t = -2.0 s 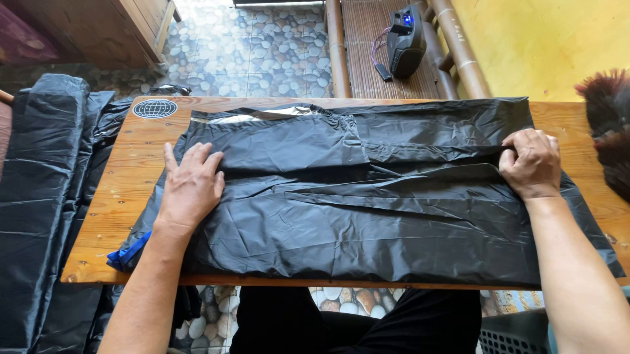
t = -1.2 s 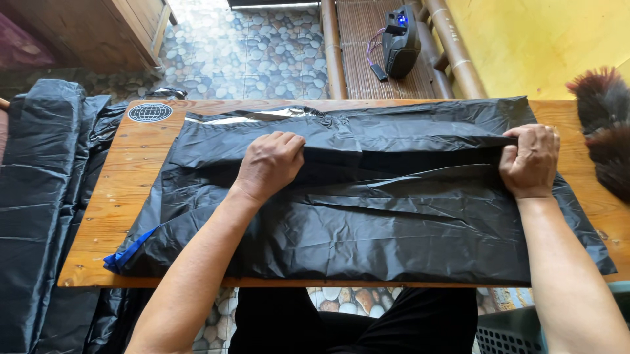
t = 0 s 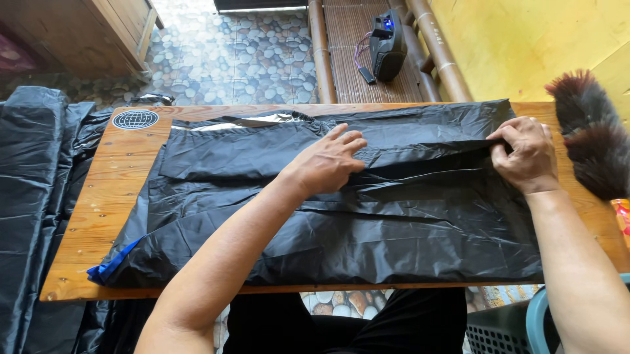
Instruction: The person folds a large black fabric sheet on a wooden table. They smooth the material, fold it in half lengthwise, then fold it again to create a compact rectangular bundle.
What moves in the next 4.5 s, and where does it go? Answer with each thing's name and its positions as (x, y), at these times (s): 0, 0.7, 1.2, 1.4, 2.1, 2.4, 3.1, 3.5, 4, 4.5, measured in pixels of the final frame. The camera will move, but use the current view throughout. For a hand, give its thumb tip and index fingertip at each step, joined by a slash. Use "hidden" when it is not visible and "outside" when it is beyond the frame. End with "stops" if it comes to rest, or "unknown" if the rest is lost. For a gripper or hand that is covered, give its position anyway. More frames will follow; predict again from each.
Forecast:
left hand: (345, 171)/(353, 172) (349, 161)/(343, 168) (344, 170)/(346, 168) (345, 172)/(349, 163) (369, 180)/(353, 176) (379, 196)/(356, 176) (404, 183)/(387, 170) (404, 180)/(389, 181) (392, 173)/(394, 174) (424, 191)/(412, 159)
right hand: (500, 145)/(491, 141) (504, 152)/(490, 152) (503, 158)/(494, 155) (508, 155)/(499, 153) (487, 176)/(486, 175) (474, 190)/(484, 173) (482, 170)/(495, 175) (485, 168)/(499, 176) (481, 169)/(488, 169) (478, 170)/(486, 168)

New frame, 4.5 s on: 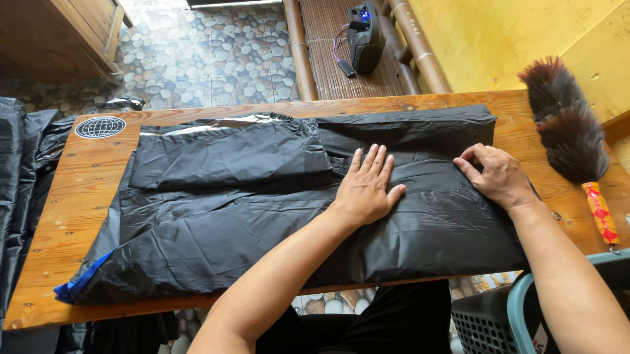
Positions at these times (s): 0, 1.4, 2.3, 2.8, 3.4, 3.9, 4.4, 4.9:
left hand: (405, 187)/(392, 155) (406, 191)/(391, 159) (405, 191)/(392, 157) (404, 191)/(390, 160) (406, 192)/(391, 160) (404, 191)/(392, 157) (407, 193)/(393, 158) (389, 183)/(380, 162)
right hand: (457, 163)/(465, 161) (447, 104)/(473, 80) (479, 106)/(510, 87) (360, 98)/(370, 66) (434, 101)/(452, 89) (456, 92)/(471, 75) (406, 161)/(405, 139) (408, 164)/(405, 142)

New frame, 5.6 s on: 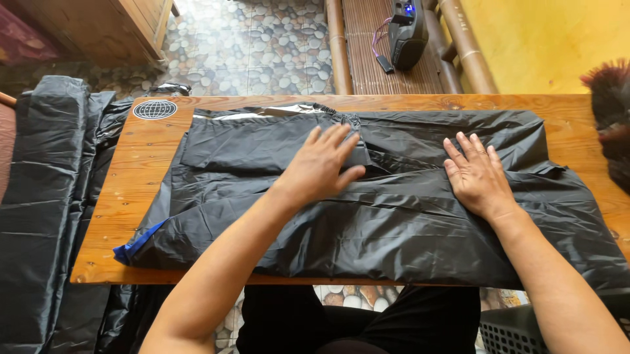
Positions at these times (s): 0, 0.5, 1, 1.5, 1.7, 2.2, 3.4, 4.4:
left hand: (363, 171)/(358, 134) (331, 119)/(329, 90) (320, 195)/(320, 191) (292, 155)/(275, 98) (261, 158)/(266, 139) (269, 212)/(258, 201) (260, 190)/(259, 186) (254, 181)/(252, 176)
right hand: (447, 165)/(446, 142) (448, 165)/(447, 143) (448, 165)/(446, 143) (448, 165)/(447, 143) (448, 166)/(445, 143) (447, 167)/(446, 146) (432, 183)/(425, 174) (453, 179)/(460, 172)

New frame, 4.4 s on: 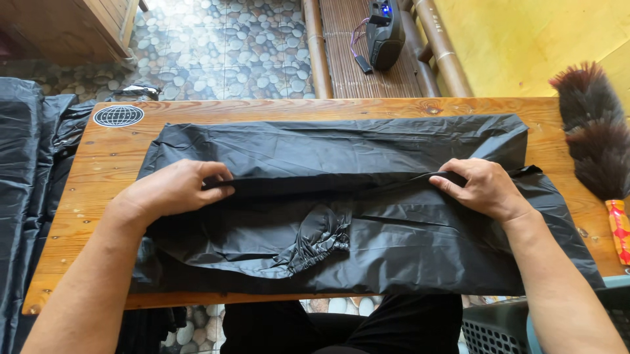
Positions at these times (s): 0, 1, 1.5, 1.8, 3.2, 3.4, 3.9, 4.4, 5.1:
left hand: (231, 192)/(228, 186) (143, 239)/(169, 212) (168, 167)/(158, 157) (174, 200)/(149, 123) (186, 147)/(196, 129) (198, 175)/(189, 206) (229, 237)/(220, 182) (111, 257)/(143, 209) (213, 276)/(232, 214)

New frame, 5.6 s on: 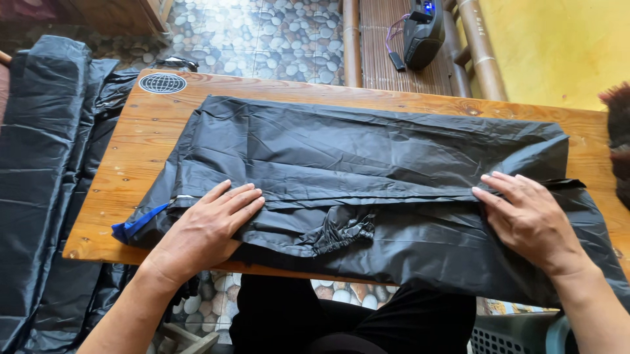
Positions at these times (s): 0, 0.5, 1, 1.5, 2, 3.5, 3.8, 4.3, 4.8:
left hand: (228, 236)/(263, 201) (285, 223)/(277, 177) (401, 214)/(412, 170) (394, 215)/(403, 176) (393, 215)/(401, 178) (397, 216)/(405, 179) (397, 215)/(406, 175) (397, 212)/(406, 176) (398, 222)/(401, 183)
right hand: (487, 208)/(474, 191) (473, 237)/(472, 201) (473, 234)/(472, 203) (514, 197)/(518, 211) (444, 142)/(456, 119) (569, 162)/(567, 170) (605, 142)/(597, 144) outside/(610, 126) (588, 183)/(569, 191)

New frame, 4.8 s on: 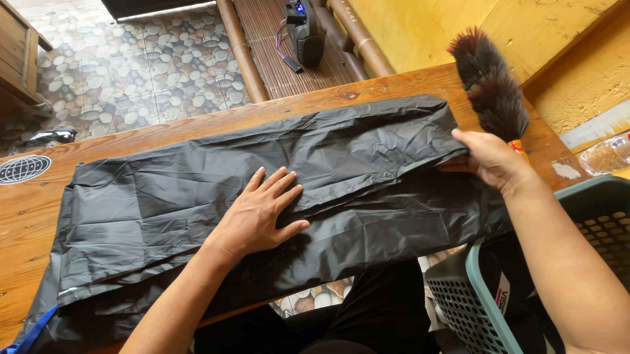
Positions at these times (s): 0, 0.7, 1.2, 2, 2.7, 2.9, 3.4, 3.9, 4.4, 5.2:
black nylon garment with blue trim: (271, 214) (270, 211) (270, 213) (275, 214) (274, 221) (275, 221) (285, 212) (289, 209) (278, 213) (268, 217)
left hand: (307, 225)/(300, 188) (372, 172)/(374, 146) (386, 191)/(390, 163) (391, 192)/(376, 178) (385, 189)/(385, 157) (355, 147)/(336, 123) (309, 163)/(274, 134) (219, 197)/(181, 167) (203, 204)/(166, 173) (230, 253)/(255, 223)
right hand: (453, 131)/(443, 142) (444, 143)/(453, 136) (450, 148)/(452, 130) (311, 144)/(313, 128) (379, 125)/(385, 108) (377, 126)/(384, 108) (378, 126)/(385, 109) (381, 126)/(385, 107) (403, 126)/(410, 109) (404, 157)/(394, 137)

